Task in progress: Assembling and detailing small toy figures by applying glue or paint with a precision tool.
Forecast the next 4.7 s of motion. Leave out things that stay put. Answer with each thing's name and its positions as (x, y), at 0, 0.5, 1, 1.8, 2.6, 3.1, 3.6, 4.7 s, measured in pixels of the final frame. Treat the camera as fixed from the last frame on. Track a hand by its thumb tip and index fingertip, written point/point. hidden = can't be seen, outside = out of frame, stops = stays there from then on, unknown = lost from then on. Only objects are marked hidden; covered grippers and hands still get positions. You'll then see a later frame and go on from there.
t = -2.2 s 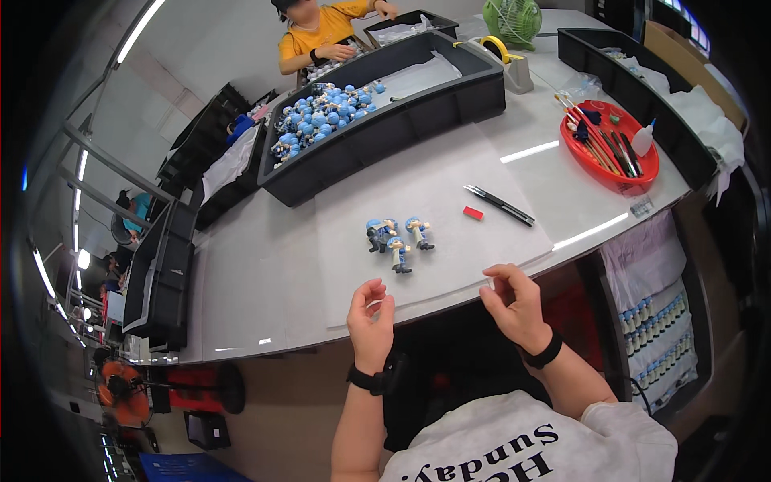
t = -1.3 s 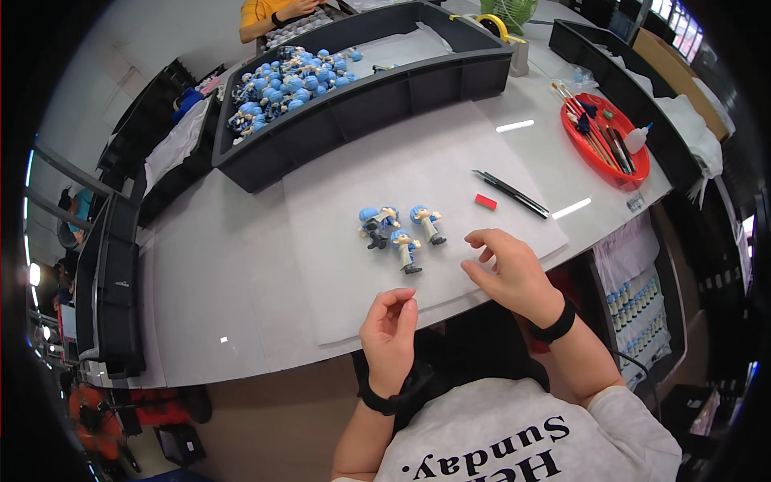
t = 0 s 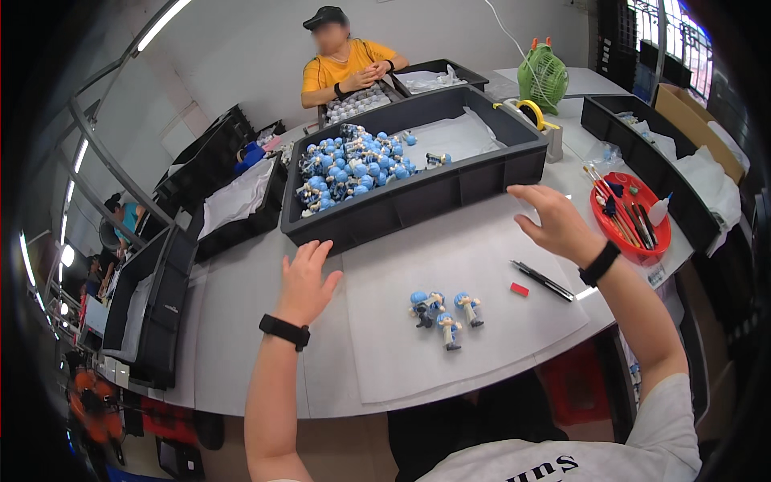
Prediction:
large gray bin of toy figures: (412, 163) (414, 167) (403, 176) (418, 176) stops
black pen-shaped precision knife: (543, 281) (543, 281) (543, 281) (543, 281) (546, 283) (545, 291) (544, 300) (544, 300)
left hand: (337, 278)/(330, 246) (312, 230)/(319, 211) (301, 243)/(309, 224) (393, 378)/(389, 346) (413, 386)/(399, 355) (350, 376)/(331, 353) (179, 368)/(185, 365) (448, 354)/(452, 345)
right hand: (523, 222)/(515, 194) (511, 158)/(501, 155) (530, 174)/(514, 165) (570, 310)/(571, 299) (550, 303)/(544, 277) (382, 244)/(368, 210) (262, 361)/(243, 337) (486, 335)/(490, 307)

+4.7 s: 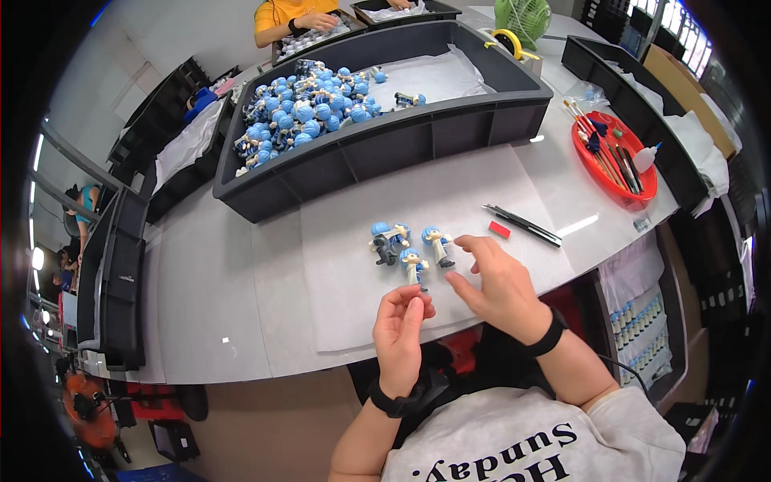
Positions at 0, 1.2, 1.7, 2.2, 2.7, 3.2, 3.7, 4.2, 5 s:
blue-haired toy figure: (437, 246) (437, 246) (437, 246) (437, 246) (437, 246) (437, 246) (448, 265) (448, 289) (451, 287)
left hand: (414, 302)/(418, 291) (357, 316)/(346, 282) (371, 324)/(355, 278) unknown
right hand: (457, 278)/(460, 246) (531, 186)/(525, 146) (357, 143)/(347, 122) (381, 140)/(362, 132) (364, 124)/(341, 104) (451, 276)/(459, 246) (467, 290)/(469, 275) (454, 319)/(469, 287) (462, 305)/(472, 276)

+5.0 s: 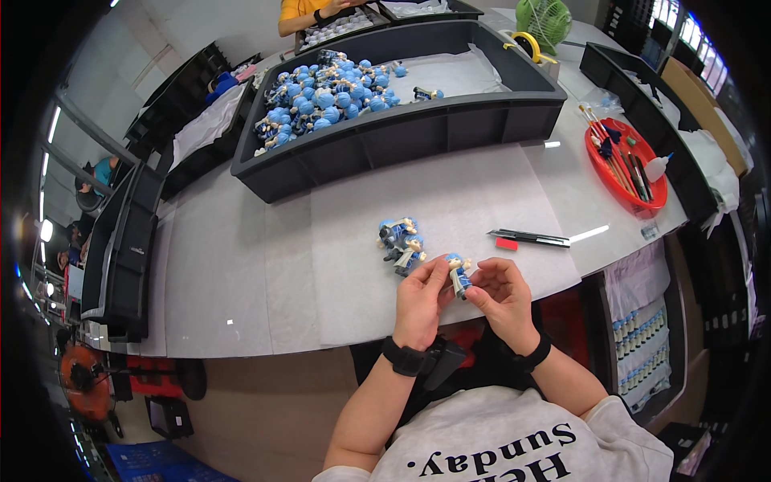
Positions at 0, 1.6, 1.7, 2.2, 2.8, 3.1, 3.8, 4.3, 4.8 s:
blue-haired toy figure: (459, 276) (437, 302) (438, 301) (438, 299) (441, 305) (459, 289) (473, 283) stops
red-handled paintbrush: hidden (604, 138) (615, 143) (650, 119) (648, 120) (668, 127) (563, 234) (550, 297) (550, 313)
left hand: (441, 262)/(454, 257) (425, 291)/(428, 276) (425, 292)/(428, 277) (425, 291)/(427, 277) (431, 290)/(431, 275) (441, 277)/(446, 263) (456, 272)/(462, 259) (457, 273)/(463, 258) (452, 269)/(464, 262)
right hand: (469, 294)/(480, 267) (605, 150)/(604, 147) (617, 135)/(614, 128) (643, 116)/(645, 124) (640, 119)/(643, 128) (657, 111)/(646, 111) (554, 232)/(556, 222) (526, 293)/(518, 279) (516, 304)/(513, 297)

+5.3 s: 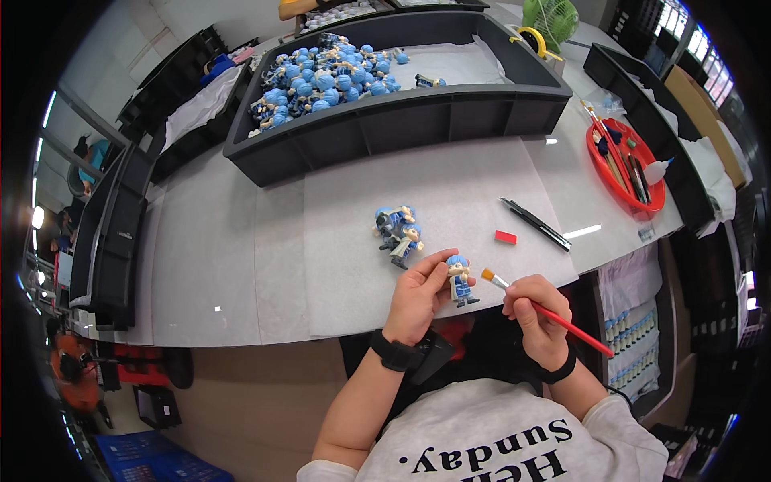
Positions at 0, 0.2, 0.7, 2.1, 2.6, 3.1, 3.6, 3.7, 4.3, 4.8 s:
red-handled paintbrush: (546, 312) (517, 309) (508, 306) (511, 311) (594, 213) (603, 153) (607, 160) stops
left hand: (443, 262)/(457, 251) (443, 268)/(456, 249) (444, 267)/(453, 250) (444, 264)/(451, 255) (428, 265)/(438, 260) (426, 266)/(434, 261) (431, 268)/(441, 254) (429, 267)/(439, 253) (443, 270)/(448, 253) (451, 272)/(454, 255)
right hand: (513, 302)/(510, 292) (484, 300)/(494, 279) (471, 300)/(490, 281) (473, 306)/(499, 285) (591, 234)/(612, 180) (600, 150)/(601, 143) (606, 152)/(610, 141) (600, 155)/(603, 142) (526, 248)/(517, 227) (544, 240)/(536, 213)

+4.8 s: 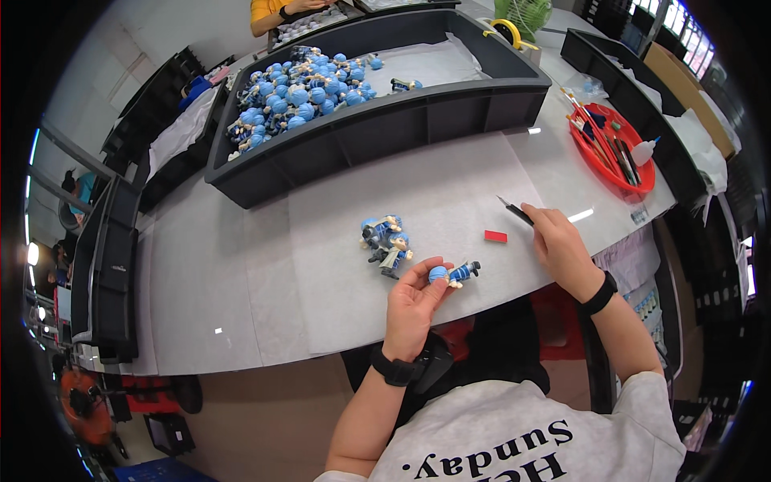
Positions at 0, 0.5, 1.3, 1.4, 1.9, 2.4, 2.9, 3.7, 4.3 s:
black pen-shaped precision knife: (530, 221) (495, 272) (468, 282) (466, 283) (483, 280) (482, 278) (482, 277) (488, 270) (484, 277)
right hand: (535, 235)/(525, 209) (490, 279)/(490, 265) (467, 287)/(487, 286) (467, 288)/(486, 287) (474, 285)/(490, 281) (471, 284)/(492, 282) (471, 283)/(493, 283) (504, 280)/(489, 265) (478, 284)/(494, 280)

